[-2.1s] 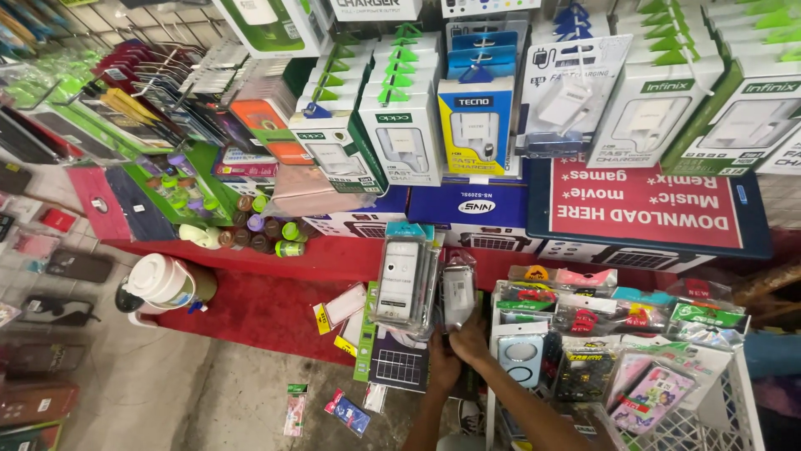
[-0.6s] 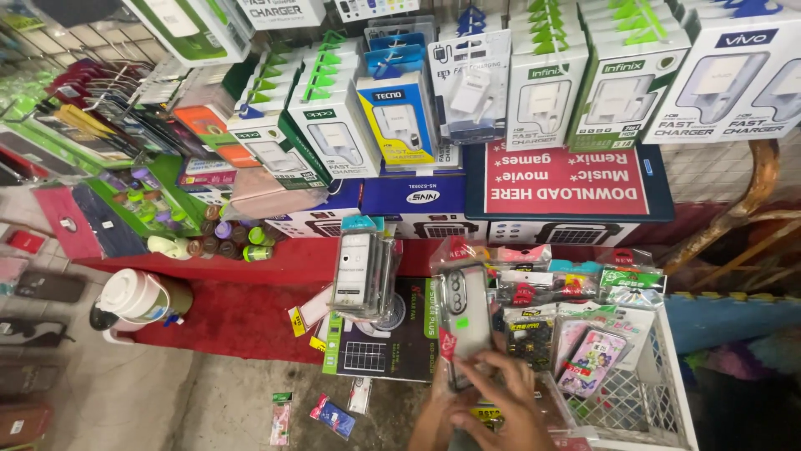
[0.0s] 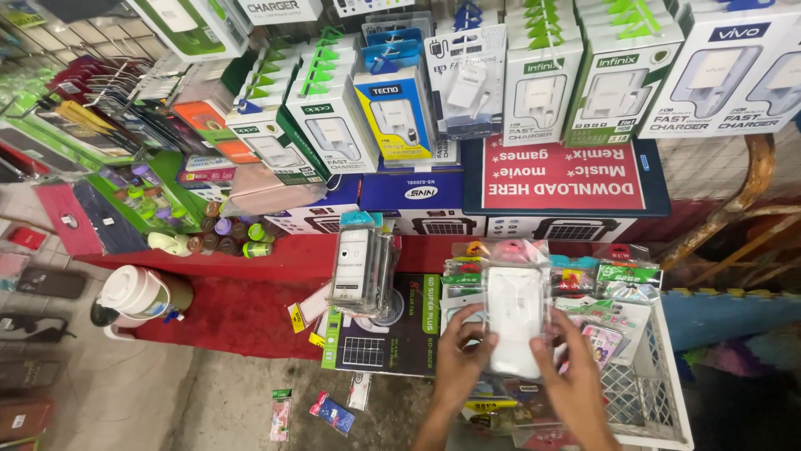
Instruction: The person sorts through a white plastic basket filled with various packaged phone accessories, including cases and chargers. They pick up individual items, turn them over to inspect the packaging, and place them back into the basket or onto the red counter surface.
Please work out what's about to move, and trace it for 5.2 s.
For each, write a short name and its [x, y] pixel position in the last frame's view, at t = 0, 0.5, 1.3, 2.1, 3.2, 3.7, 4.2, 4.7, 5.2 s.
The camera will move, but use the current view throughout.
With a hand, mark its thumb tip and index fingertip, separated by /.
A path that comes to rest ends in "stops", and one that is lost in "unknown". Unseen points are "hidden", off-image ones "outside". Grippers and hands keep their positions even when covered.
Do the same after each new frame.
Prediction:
silver-white phone case in clear bag: [514, 318] [532, 337] [534, 345] [517, 338] stops
blue patterned phone case with teal header: [352, 262] [352, 262] [352, 262] [349, 262] [446, 291] [478, 305] [471, 335] [468, 350] [468, 344]
left hand: [496, 335]/[480, 303] [512, 350]/[505, 335] [517, 346]/[507, 330] [380, 290]/[361, 275] [409, 324]/[429, 303] [457, 343]/[451, 321] [454, 351]/[445, 329] [442, 335]/[431, 311] [371, 287]/[332, 262]
right hand: [532, 343]/[546, 308] [546, 349]/[558, 337] [541, 351]/[553, 341] [537, 351]/[543, 347] [472, 313]/[467, 290] [493, 321]/[491, 308] [485, 343]/[489, 332] [484, 347]/[483, 324] [485, 337]/[492, 340]

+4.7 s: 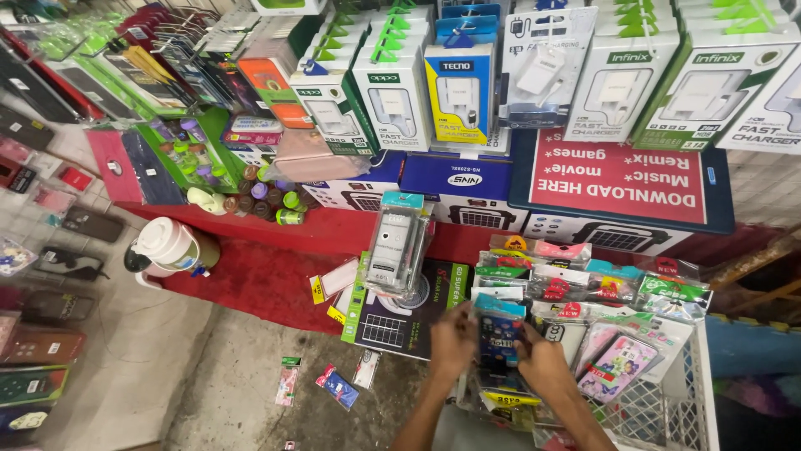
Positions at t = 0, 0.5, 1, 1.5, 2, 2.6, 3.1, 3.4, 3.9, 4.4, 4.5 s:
gray phone case with teal header: [392, 246] [397, 237] [393, 235] [509, 312] [530, 315] [572, 347] [573, 336] [573, 336] [573, 336] hidden hidden
black phone case with red NEW label: hidden hidden hidden [395, 247] [395, 247] [395, 247] [395, 247] [393, 245] [379, 247] [512, 299] [535, 317]
left hand: [477, 323]/[468, 299] [412, 266]/[375, 236] [401, 266]/[390, 246] [468, 331]/[484, 318] [513, 340]/[509, 327] [554, 348]/[540, 339] [471, 289]/[461, 276] [416, 278]/[380, 251] [383, 267]/[377, 258] [489, 332]/[496, 319] [511, 344]/[509, 326]
right hand: [517, 343]/[519, 320] [522, 333]/[527, 336] [512, 327]/[513, 317] [524, 325]/[525, 305] [541, 328]/[544, 316] [578, 357]/[592, 348] [596, 356]/[609, 350] [529, 339]/[533, 324] [485, 312]/[485, 296] [531, 314]/[532, 302] [554, 335]/[559, 323]

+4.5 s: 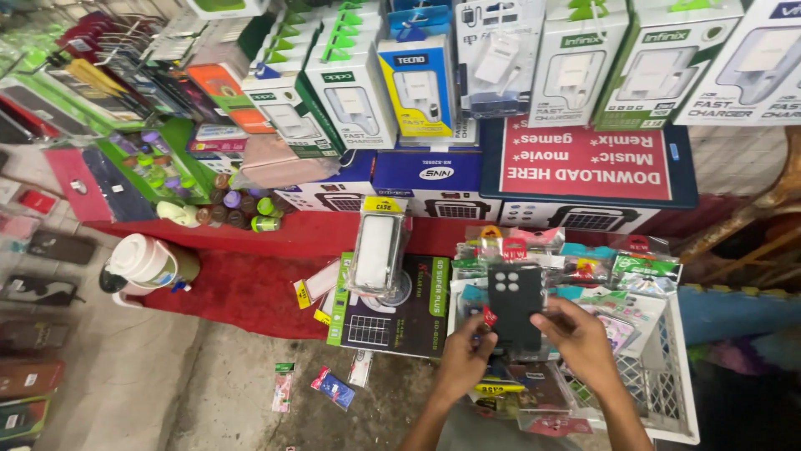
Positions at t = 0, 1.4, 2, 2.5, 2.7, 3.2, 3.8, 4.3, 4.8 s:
black phone case with red NEW label: [514, 304] [536, 339] [538, 335] [537, 320] stops
green phone case with yellow header: [376, 249] [376, 249] [376, 249] [376, 244] [372, 244] [461, 273] [533, 300] [671, 311] [671, 331]
pink butterfly phone case in bag: [613, 335] [613, 335] [613, 335] [613, 335] [613, 335] [613, 335] [613, 335] [604, 341] [586, 330]
left hand: [494, 333]/[491, 315] [528, 347]/[518, 340] [511, 335]/[505, 329] [393, 280]/[376, 258] [373, 279]/[365, 260] [431, 311]/[443, 294] [516, 335]/[513, 317] [591, 350]/[587, 331] [586, 378]/[606, 356]
right hand: [535, 320]/[540, 308] [556, 346]/[579, 325] [562, 348]/[582, 326] [519, 331]/[519, 312] [494, 330]/[497, 313] [487, 302]/[482, 285] [547, 331]/[546, 308] [677, 335]/[684, 316] [677, 351]/[694, 345]

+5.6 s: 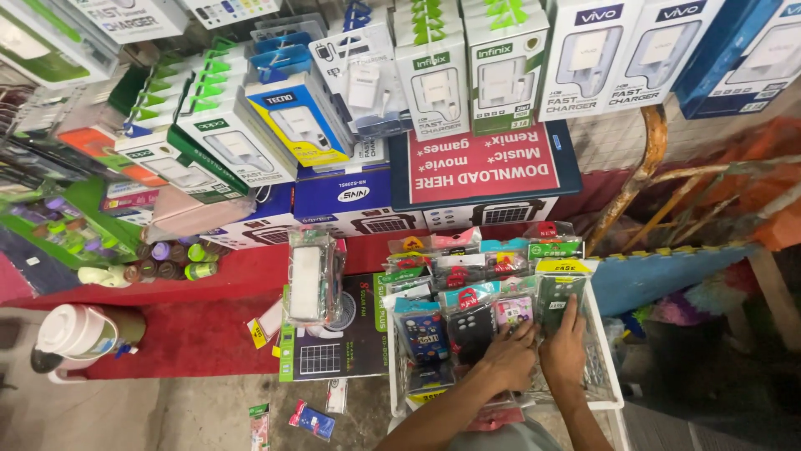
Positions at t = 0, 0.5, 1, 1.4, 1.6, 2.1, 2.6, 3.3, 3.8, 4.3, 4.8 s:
camouflage phone case in clear bag: [305, 281] [305, 281] [291, 283] [302, 282] [307, 284] [321, 297] [377, 294] [404, 302] [406, 322] [408, 339] [406, 339]
pink butterfly phone case in bag: [513, 317] [536, 324] stops
left hand: [524, 380]/[531, 346] [516, 367]/[520, 359] [299, 313]/[279, 301] [308, 321]/[275, 301] [308, 321]/[276, 303] [328, 338]/[308, 312] [368, 346]/[369, 327] [388, 338]/[387, 327] [389, 346]/[379, 324] [386, 344]/[375, 324] [385, 338]/[361, 310]
right hand: [545, 326]/[577, 294] [539, 316]/[555, 300] [342, 316]/[339, 299] [312, 305]/[321, 286] [312, 307]/[319, 293] [313, 336]/[315, 318] [397, 325]/[399, 308] [427, 329]/[428, 309] [430, 346]/[431, 323] [425, 341]/[431, 314] [434, 332]/[439, 321]

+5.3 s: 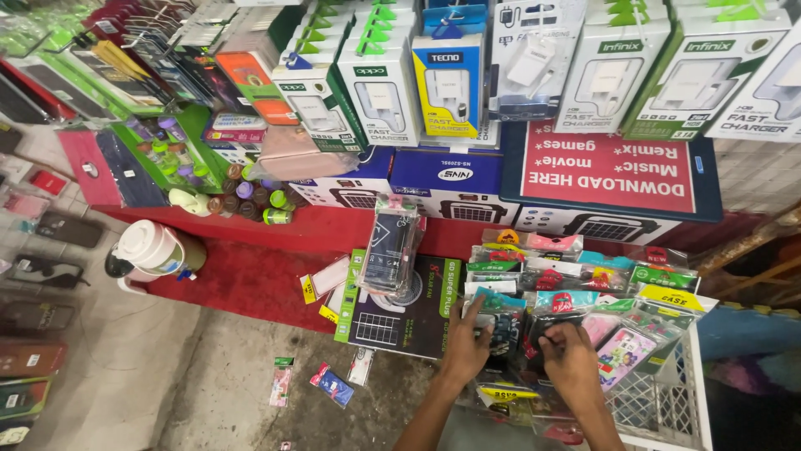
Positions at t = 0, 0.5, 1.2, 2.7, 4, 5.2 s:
camouflage phone case in clear bag: [501, 331] [484, 314] [484, 314] hidden hidden hidden
navy phone case with geometric lines: [388, 249] [386, 247] [382, 257] [486, 340] [489, 329] [489, 329]
black phone case with round camera cutout: hidden hidden [387, 257] [387, 257] [384, 260] [463, 295]
left hand: [489, 326]/[484, 295] [400, 287]/[365, 259] [383, 285]/[363, 268] [468, 334]/[460, 323] [382, 293]/[360, 292] [442, 321]/[465, 326]
right hand: [543, 338]/[551, 333] [452, 325]/[454, 319] [401, 291]/[403, 273] [504, 343]/[512, 331] [424, 314]/[421, 292] [481, 319]/[502, 282]

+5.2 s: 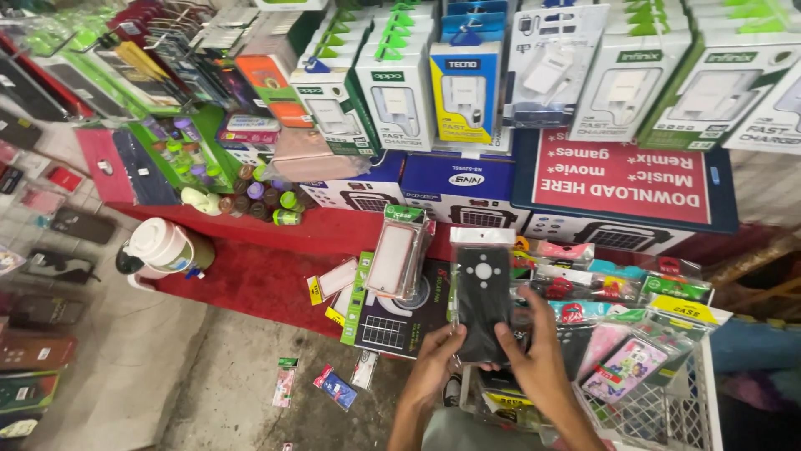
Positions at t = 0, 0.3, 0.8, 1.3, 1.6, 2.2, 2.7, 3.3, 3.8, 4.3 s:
black phone case with round camera cutout: [483, 301] [535, 307] [536, 322] [573, 359] [573, 358] [566, 357] [564, 355] [543, 354] stops
left hand: [461, 326]/[484, 332] [471, 320]/[495, 330] [525, 366]/[514, 335] [557, 363]/[545, 356] [563, 364]/[546, 365] [556, 360]/[533, 365] [552, 362]/[524, 365] [369, 307]/[355, 275] [370, 298]/[363, 281] [374, 294]/[366, 282]
right hand: [501, 325]/[523, 289] [545, 329]/[549, 299] [551, 341]/[555, 316] [584, 368]/[596, 351] [583, 371]/[600, 350] [574, 368]/[598, 352] [600, 362]/[639, 329] [415, 304]/[406, 279] [390, 306]/[397, 288] [391, 293]/[395, 285]

